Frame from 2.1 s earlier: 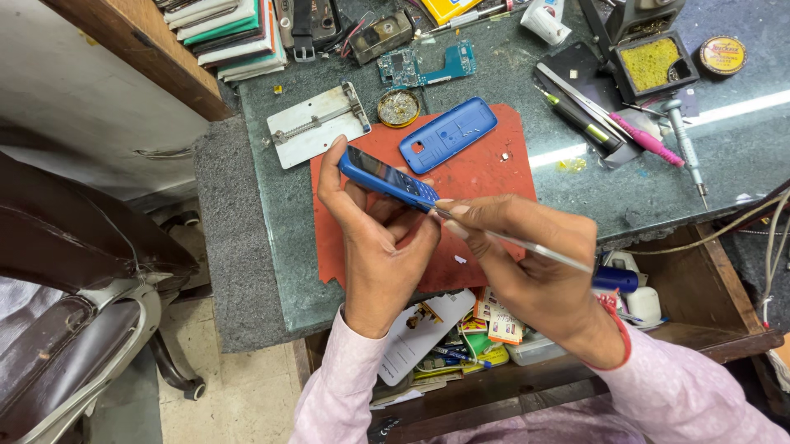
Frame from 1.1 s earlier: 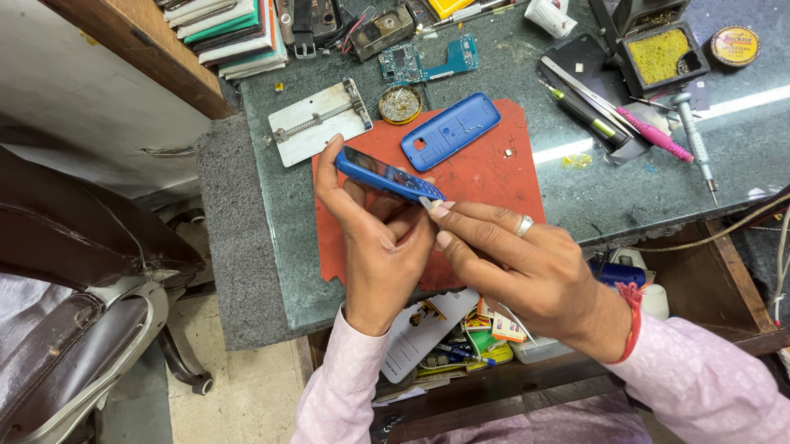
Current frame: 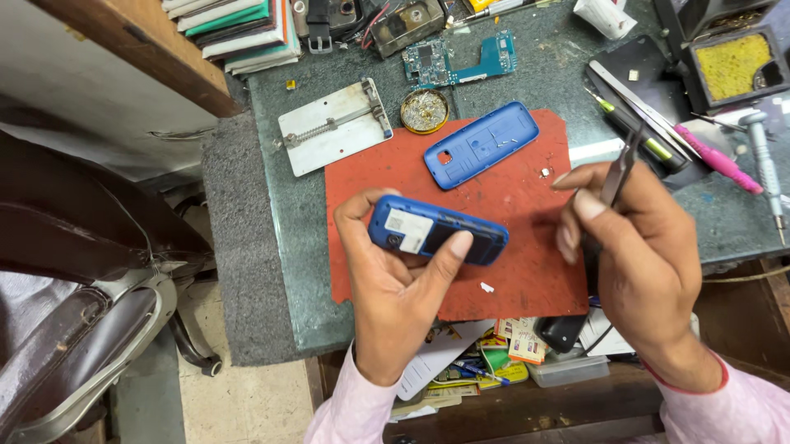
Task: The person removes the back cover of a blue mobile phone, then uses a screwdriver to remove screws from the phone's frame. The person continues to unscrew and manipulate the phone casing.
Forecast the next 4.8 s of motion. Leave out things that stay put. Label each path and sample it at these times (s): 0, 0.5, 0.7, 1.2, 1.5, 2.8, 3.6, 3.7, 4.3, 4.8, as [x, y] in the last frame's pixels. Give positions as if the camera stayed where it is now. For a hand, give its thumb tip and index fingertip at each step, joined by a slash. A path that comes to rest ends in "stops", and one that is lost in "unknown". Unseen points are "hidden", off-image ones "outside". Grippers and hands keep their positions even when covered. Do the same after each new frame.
blue mobile phone: [438, 231] [457, 270] [458, 276] [461, 283] [461, 280] [431, 257] [405, 254] [407, 256] [426, 264] [431, 265]
steel tweezers: [617, 176] [564, 265] [564, 272] [566, 285] [565, 285] [634, 180] stops
pale blue screwdriver: [767, 169] [767, 169] [767, 169] [767, 169] [767, 169] [767, 169] [767, 169] [784, 203] [500, 285] [500, 291]
left hand: [461, 242]/[394, 194] [459, 269]/[420, 218] [464, 276]/[425, 229] [469, 285]/[428, 236] [470, 283]/[430, 236] [446, 262]/[424, 250] [377, 218]/[417, 177] [376, 214]/[414, 166] [397, 221]/[442, 170] [407, 224]/[446, 170]
right hand: [591, 202]/[564, 195] [531, 269]/[524, 259] [532, 278]/[524, 264] [534, 282]/[528, 267] [531, 278]/[525, 263] outside [776, 171]/outside [766, 200]/[770, 193] [519, 300]/[506, 270] [520, 301]/[508, 274]

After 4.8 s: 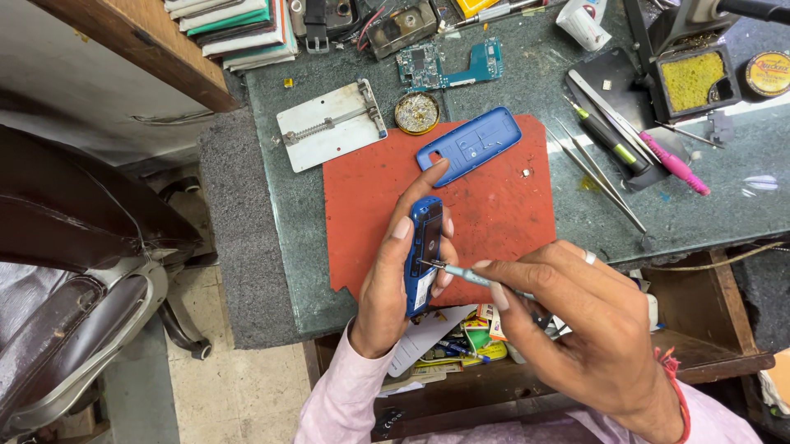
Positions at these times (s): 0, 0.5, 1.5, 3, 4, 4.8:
blue mobile phone: [422, 257] [424, 258] [404, 257] [363, 227] [350, 234] [350, 234]
pale blue screwdriver: [484, 280] [489, 263] outside hidden outside outside
left hand: [402, 220]/[437, 167] [413, 227]/[424, 162] [397, 224]/[406, 177] [326, 196]/[358, 153] [316, 204]/[348, 166] [316, 205]/[347, 167]
right hand: [502, 290]/[492, 265] [502, 272]/[490, 244] outside [781, 299]/[785, 306] [555, 318]/[567, 308] outside

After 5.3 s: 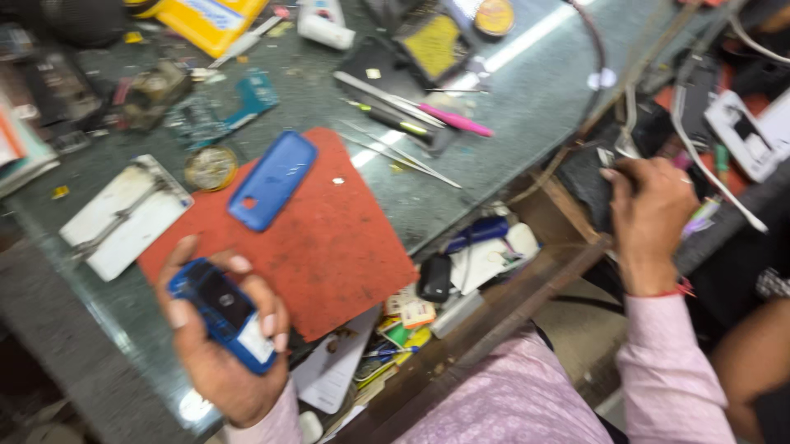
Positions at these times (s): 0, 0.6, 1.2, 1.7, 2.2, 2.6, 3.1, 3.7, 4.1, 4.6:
blue mobile phone: [225, 314] [246, 309] [248, 308] [251, 311] [252, 309] [257, 305] [255, 306] [258, 306] stops
left hand: [171, 307]/[191, 251] [197, 298]/[213, 233] [201, 297]/[217, 233] [205, 296]/[220, 234] [205, 295]/[220, 233] [211, 294]/[223, 231] [206, 294]/[224, 229] [203, 295]/[228, 227] [205, 294]/[231, 226] [202, 286]/[243, 236]
right hand: [611, 176]/[619, 174] [645, 180]/[644, 170] [463, 198]/[467, 182] [482, 56]/[480, 48] outside [461, 47]/[463, 34] [439, 82]/[436, 75] [400, 117]/[409, 100] [390, 105]/[401, 91] [277, 44]/[274, 19]

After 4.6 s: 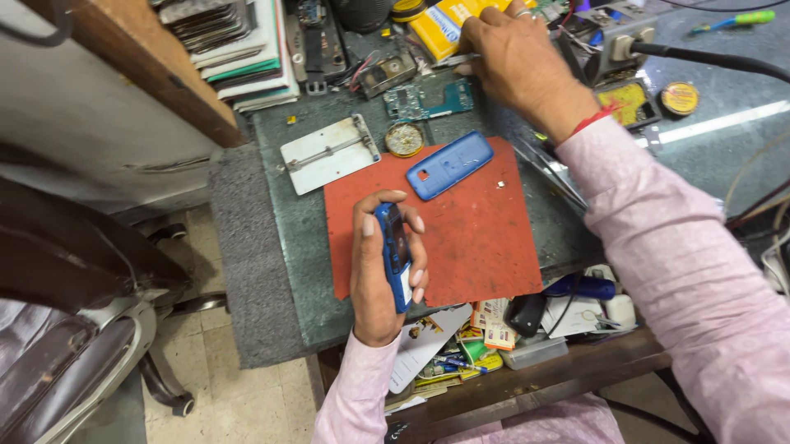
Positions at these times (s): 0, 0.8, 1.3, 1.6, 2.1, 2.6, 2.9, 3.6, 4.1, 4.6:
blue mobile phone: [395, 255] [393, 261] [401, 262] [404, 264] [433, 254] [438, 230] [438, 225] [431, 217] [415, 243] [412, 253]
silver and black screwdriver with red cap: [454, 60] [465, 256] [464, 258] [454, 259] [472, 267] [455, 274] [451, 269] [461, 260] [469, 253] [451, 244]
left hand: [364, 221]/[399, 198] [357, 221]/[398, 205] [365, 221]/[407, 205] [374, 223]/[408, 205] [420, 225]/[446, 227] [424, 227]/[450, 231] [423, 223]/[451, 229] [413, 213]/[446, 220] [391, 198]/[422, 200] [384, 211]/[414, 211]
right hand: [464, 69]/[471, 50] [476, 267]/[441, 252] [480, 272]/[444, 253] [455, 269]/[458, 248] [473, 268]/[459, 286] [463, 272]/[462, 305] [462, 275]/[467, 304] [495, 279]/[458, 248] [460, 263]/[442, 233] [464, 244]/[459, 231]

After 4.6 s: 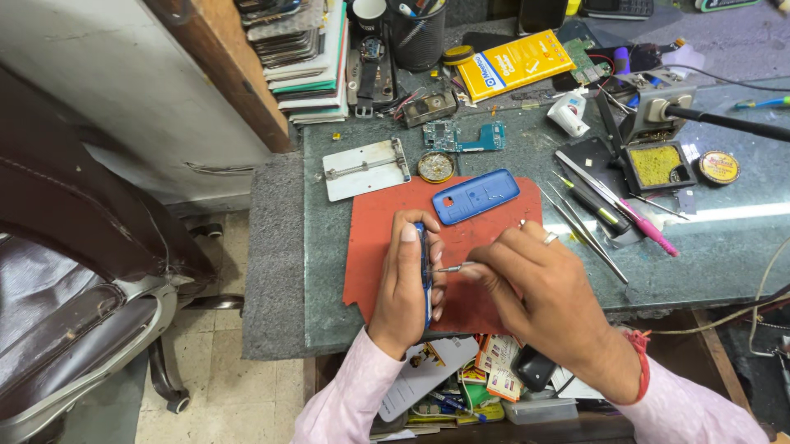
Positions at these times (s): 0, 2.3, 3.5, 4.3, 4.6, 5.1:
silver and black screwdriver with red cap: [463, 268] [561, 172] stops
black and orange screwdriver: hidden hidden [453, 298] [469, 292] stops
left hand: [404, 228]/[434, 234] [388, 222]/[432, 226] [392, 229]/[434, 238] [423, 242]/[454, 243] [421, 238]/[452, 248] [420, 235]/[451, 249]

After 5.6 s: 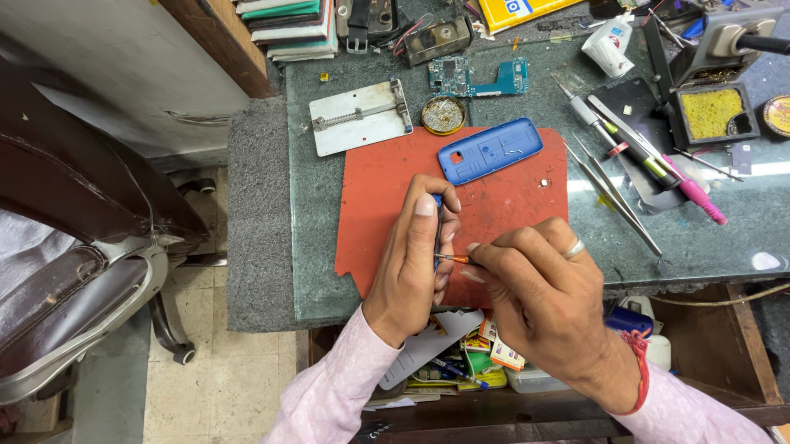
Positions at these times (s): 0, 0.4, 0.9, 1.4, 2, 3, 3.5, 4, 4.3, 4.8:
left hand: [420, 197]/[455, 215] [413, 194]/[449, 211] [420, 194]/[452, 211] [420, 194]/[452, 209] [410, 192]/[447, 206] [409, 185]/[445, 200] [410, 190]/[444, 205] [416, 194]/[446, 212] [414, 188]/[448, 204] [413, 188]/[447, 201]
right hand: [483, 266]/[479, 253] [474, 262]/[472, 248] [471, 260]/[480, 250] [477, 256]/[477, 240] [471, 262]/[473, 250] [479, 258]/[476, 242] [463, 260]/[468, 247] [476, 260]/[471, 249] [464, 263]/[472, 251] [470, 263]/[469, 247]

